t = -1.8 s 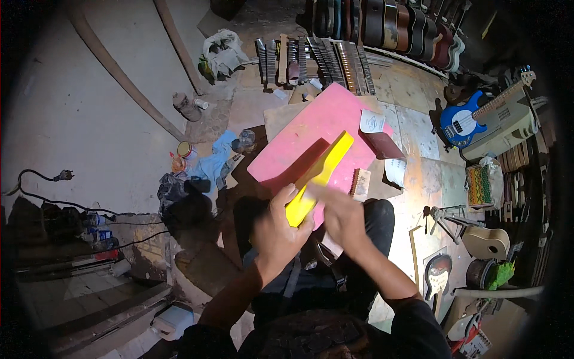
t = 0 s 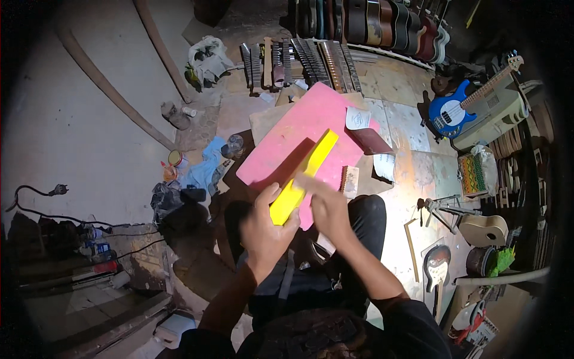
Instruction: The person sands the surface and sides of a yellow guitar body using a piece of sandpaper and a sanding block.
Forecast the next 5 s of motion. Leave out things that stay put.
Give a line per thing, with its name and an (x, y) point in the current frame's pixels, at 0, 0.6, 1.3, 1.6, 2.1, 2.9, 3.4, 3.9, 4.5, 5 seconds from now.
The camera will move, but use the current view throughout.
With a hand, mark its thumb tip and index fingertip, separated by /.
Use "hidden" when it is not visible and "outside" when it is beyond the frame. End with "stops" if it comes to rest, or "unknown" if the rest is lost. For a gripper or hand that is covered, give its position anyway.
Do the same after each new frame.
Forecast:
yellow guitar body: (303, 176) (305, 177) (302, 168) (303, 186) (314, 185) (308, 186) (302, 188) stops
small folded sandpaper piece: (300, 182) (320, 160) (344, 137) (338, 162) (341, 169) (334, 167) (337, 166) (322, 177) (329, 172) (317, 182)
left hand: (295, 209)/(275, 186) (289, 215)/(276, 188) (283, 198)/(277, 176) (285, 208)/(284, 182) (291, 209)/(290, 183) (285, 214)/(283, 182) (277, 213)/(274, 184) (276, 215)/(273, 184) (273, 214)/(276, 185) (278, 214)/(279, 185)
right hand: (313, 197)/(298, 181) (330, 170)/(316, 155) (350, 154)/(344, 138) (348, 178)/(341, 161) (341, 187)/(334, 172) (336, 188)/(328, 170) (336, 189)/(328, 169) (336, 192)/(328, 175) (335, 186)/(326, 168) (331, 197)/(321, 176)

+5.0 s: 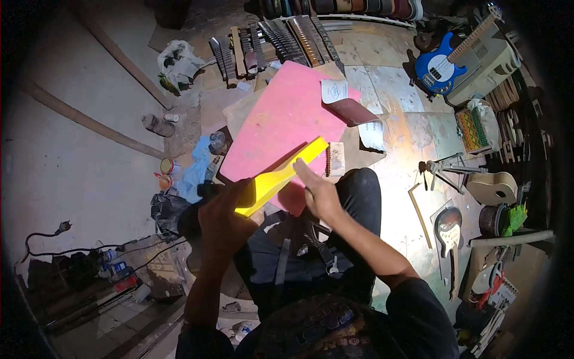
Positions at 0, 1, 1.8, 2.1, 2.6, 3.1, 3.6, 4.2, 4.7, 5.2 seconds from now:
small folded sandpaper piece: (298, 165) (317, 154) (298, 170) (297, 168) (309, 154) (322, 147) (301, 167) (301, 169) (305, 161) (328, 142)
right hand: (316, 178)/(301, 159) (328, 170)/(313, 151) (316, 176)/(306, 160) (315, 181)/(302, 159) (315, 174)/(303, 153) (327, 167)/(312, 148) (324, 175)/(309, 154) (323, 176)/(308, 156) (317, 177)/(305, 157) (330, 158)/(321, 140)

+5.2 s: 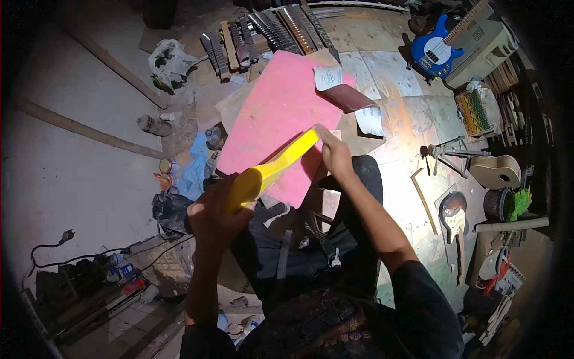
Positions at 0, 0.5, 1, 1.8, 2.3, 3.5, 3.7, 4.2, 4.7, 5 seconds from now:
yellow guitar body: (267, 172) (263, 171) (262, 171) (263, 171) (270, 173) (265, 176) (269, 176) (257, 187) (281, 169) (288, 167)
small folded sandpaper piece: (319, 131) (289, 159) (288, 158) (307, 140) (308, 143) (310, 136) (282, 164) (269, 176) (289, 153) (303, 142)
left hand: (246, 205)/(232, 177) (242, 200)/(226, 179) (245, 197)/(230, 180) (247, 198)/(234, 178) (249, 206)/(234, 178) (249, 206)/(228, 188) (253, 202)/(236, 190) (276, 181)/(246, 166) (303, 162)/(281, 144) (308, 164)/(288, 147)
right hand: (323, 147)/(312, 130) (310, 164)/(293, 148) (307, 169)/(290, 152) (313, 161)/(298, 142) (318, 162)/(302, 143) (320, 152)/(312, 132) (294, 185)/(278, 162) (291, 184)/(270, 165) (312, 168)/(295, 145) (318, 166)/(301, 143)

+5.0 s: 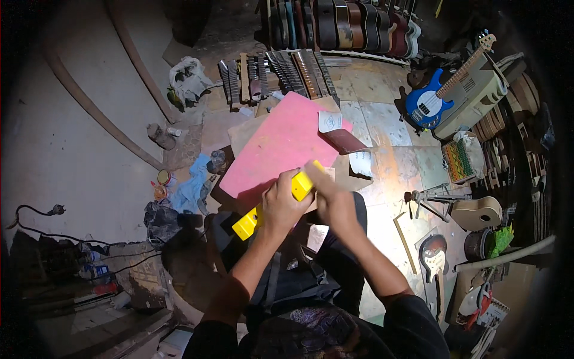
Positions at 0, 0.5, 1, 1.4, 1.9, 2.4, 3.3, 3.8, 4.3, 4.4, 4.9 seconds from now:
yellow guitar body: (294, 188) (279, 204) (283, 205) (288, 205) (282, 203) (291, 185) (292, 182) (288, 181) (291, 192) (292, 186) (296, 187)
small folded sandpaper piece: (310, 169) (299, 186) (303, 187) (313, 181) (306, 188) (307, 171) (297, 188) (295, 181) (300, 173) (299, 186) (316, 168)
left hand: (311, 188)/(297, 171) (310, 193)/(298, 179) (315, 204)/(292, 172) (320, 207)/(299, 172) (314, 198)/(303, 175) (305, 187)/(294, 164) (304, 187)/(291, 168) (299, 184)/(287, 167) (304, 189)/(291, 172) (306, 189)/(293, 171) (309, 190)/(294, 171)
right hand: (319, 191)/(309, 169) (317, 197)/(308, 174) (327, 200)/(312, 185) (337, 193)/(321, 178) (326, 205)/(314, 181) (313, 196)/(303, 175) (316, 200)/(307, 176) (306, 204)/(295, 179) (316, 200)/(302, 173) (315, 206)/(303, 179) (320, 195)/(312, 171)

